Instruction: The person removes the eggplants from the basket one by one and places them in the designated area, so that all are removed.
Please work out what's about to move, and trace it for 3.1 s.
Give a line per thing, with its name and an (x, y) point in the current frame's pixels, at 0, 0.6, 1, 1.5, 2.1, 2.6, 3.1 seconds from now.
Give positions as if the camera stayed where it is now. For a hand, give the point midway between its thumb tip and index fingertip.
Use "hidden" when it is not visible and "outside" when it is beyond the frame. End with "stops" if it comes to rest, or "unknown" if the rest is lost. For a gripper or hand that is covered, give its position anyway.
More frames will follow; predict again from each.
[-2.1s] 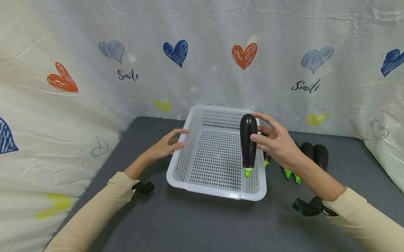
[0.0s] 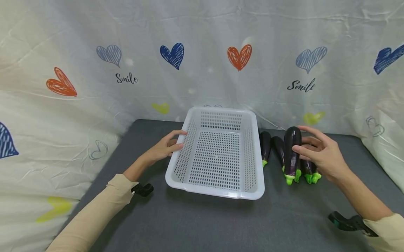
purple eggplant with green stem: (292, 153) (307, 158) (320, 157) (333, 160) (338, 163) (336, 163) (335, 164)
right hand: (297, 138) (311, 143) (324, 142) (336, 143) (339, 145) (336, 147) (334, 147)

